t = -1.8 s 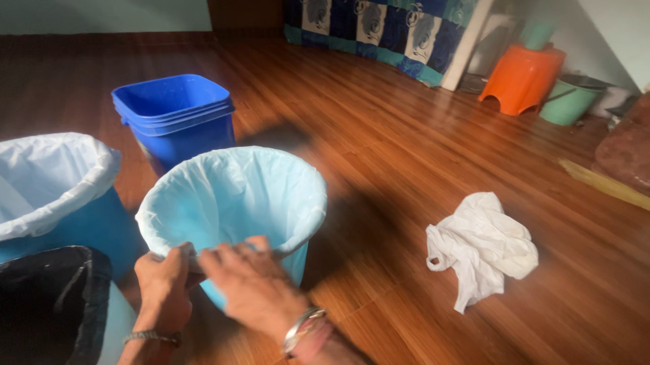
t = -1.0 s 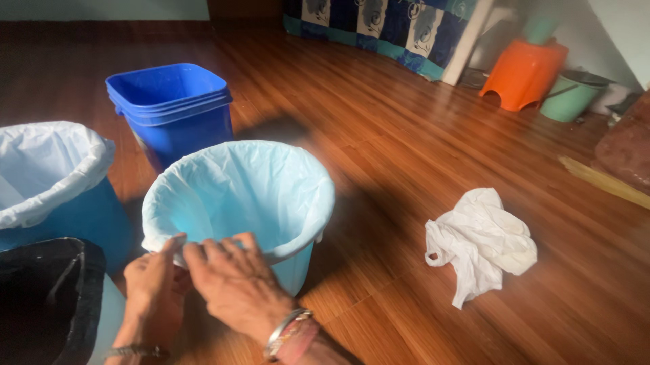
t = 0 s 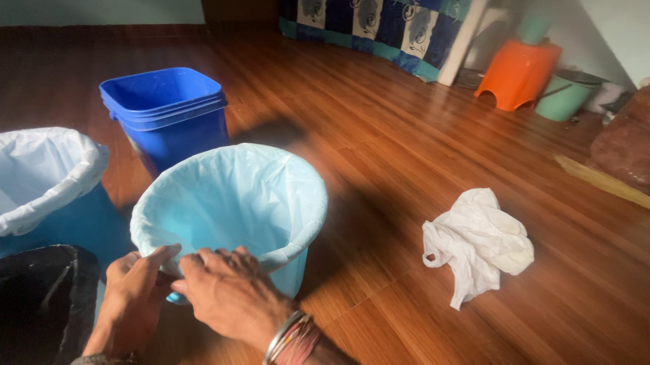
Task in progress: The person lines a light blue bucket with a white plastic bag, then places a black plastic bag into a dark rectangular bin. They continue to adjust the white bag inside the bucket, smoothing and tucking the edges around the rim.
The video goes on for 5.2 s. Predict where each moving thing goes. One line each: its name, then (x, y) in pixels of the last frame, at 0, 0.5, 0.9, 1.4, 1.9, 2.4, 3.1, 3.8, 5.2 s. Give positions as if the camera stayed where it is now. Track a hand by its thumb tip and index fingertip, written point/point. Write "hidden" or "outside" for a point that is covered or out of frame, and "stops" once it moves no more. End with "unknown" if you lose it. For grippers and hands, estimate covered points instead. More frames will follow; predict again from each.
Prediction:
light blue round bucket: (233, 220) (232, 221) (230, 226) (223, 219) (228, 223) (227, 223) (231, 222) (231, 221) (197, 221)
white plastic liner bag: (231, 206) (231, 208) (229, 210) (221, 204) (227, 204) (226, 203) (230, 202) (230, 201) (194, 205)
left hand: (169, 251)/(174, 249) (160, 247)/(170, 256) (162, 248)/(172, 263) (179, 245)/(185, 258) (186, 254)/(190, 256) (193, 252)/(198, 256) (177, 248)/(182, 253) (199, 260)/(207, 265) (230, 249)/(242, 262)
right hand: (183, 283)/(194, 276) (203, 283)/(198, 275) (214, 277)/(200, 272) (213, 276)/(219, 277) (246, 252)/(250, 254) (243, 250)/(246, 253) (248, 249)/(251, 252) (244, 245)/(251, 245) (246, 244)/(254, 249)

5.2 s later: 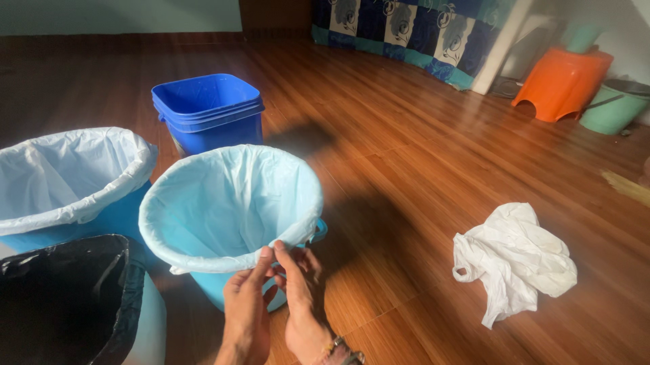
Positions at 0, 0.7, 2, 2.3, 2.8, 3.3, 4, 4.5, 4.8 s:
light blue round bucket: (234, 223) (238, 223) (228, 207) (236, 217) (240, 229) (243, 244) (285, 264) (294, 254) (295, 262)
white plastic liner bag: (232, 208) (237, 205) (227, 199) (236, 215) (240, 228) (243, 243) (286, 266) (295, 254) (296, 260)
left hand: (263, 253)/(274, 266) (229, 255)/(235, 261) (206, 254)/(208, 252) (185, 264)/(187, 265) (174, 256)/(157, 267) (165, 237)/(133, 227) (209, 224)/(199, 199) (212, 223)/(204, 197) (223, 225)/(218, 198)
right hand: (280, 249)/(286, 254) (263, 252)/(270, 250) (270, 258)/(289, 222) (259, 301)/(239, 288) (241, 326)/(227, 314) (219, 349)/(224, 328) (239, 248)/(242, 225) (260, 213)/(255, 208) (268, 197)/(268, 166)

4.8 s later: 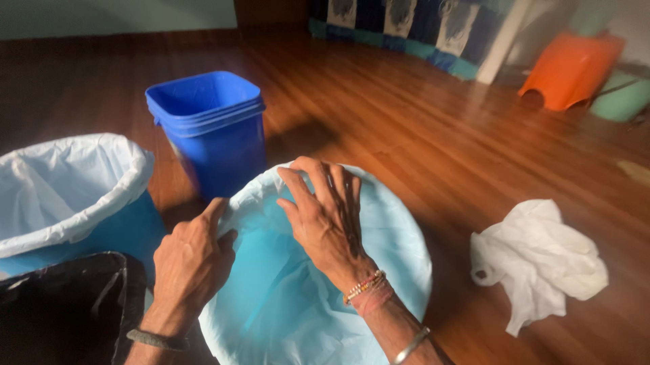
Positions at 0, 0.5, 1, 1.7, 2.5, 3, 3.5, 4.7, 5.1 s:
light blue round bucket: (315, 274) (306, 271) (313, 265) (310, 257) (296, 249) (298, 258) (301, 254) (306, 268) (315, 264)
white plastic liner bag: (315, 272) (306, 269) (313, 263) (310, 260) (290, 251) (293, 261) (297, 256) (311, 268) (325, 261)
left hand: (234, 234)/(227, 205) (246, 227)/(221, 181) (258, 206)/(246, 195) (266, 196)/(253, 182) (251, 210)/(240, 189) (253, 212)/(238, 190) (247, 211)/(234, 192) (240, 227)/(233, 210) (241, 221)/(232, 208)
right hand: (282, 204)/(282, 171) (321, 175)/(314, 147) (275, 243)/(260, 214) (287, 251)/(280, 231) (297, 238)/(306, 208) (268, 282)/(268, 246) (279, 298)/(272, 295) (263, 284)/(252, 250) (276, 268)/(274, 237)

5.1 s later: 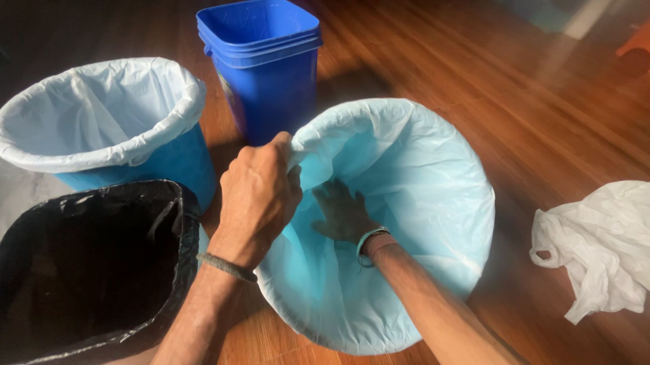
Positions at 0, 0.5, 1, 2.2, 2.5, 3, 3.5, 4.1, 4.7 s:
light blue round bucket: (374, 227) (372, 230) (369, 227) (356, 217) (354, 218) (352, 221) (353, 224) (351, 228) (324, 239)
white plastic liner bag: (374, 225) (371, 229) (368, 226) (354, 214) (350, 213) (346, 217) (349, 221) (347, 224) (324, 238)
left hand: (295, 170)/(287, 155) (295, 174)/(286, 158) (289, 175)/(278, 152) (276, 172)/(264, 151) (273, 176)/(261, 150) (274, 179)/(262, 160) (276, 181)/(262, 155) (271, 185)/(255, 169) (242, 198)/(209, 193)
right hand: (315, 224)/(314, 192) (322, 191)/(326, 174) (346, 217)/(348, 178) (327, 259)/(329, 255) (336, 248)/(334, 233) (351, 237)/(352, 214) (339, 198)/(349, 173) (270, 204)/(274, 192) (332, 141)/(341, 90)

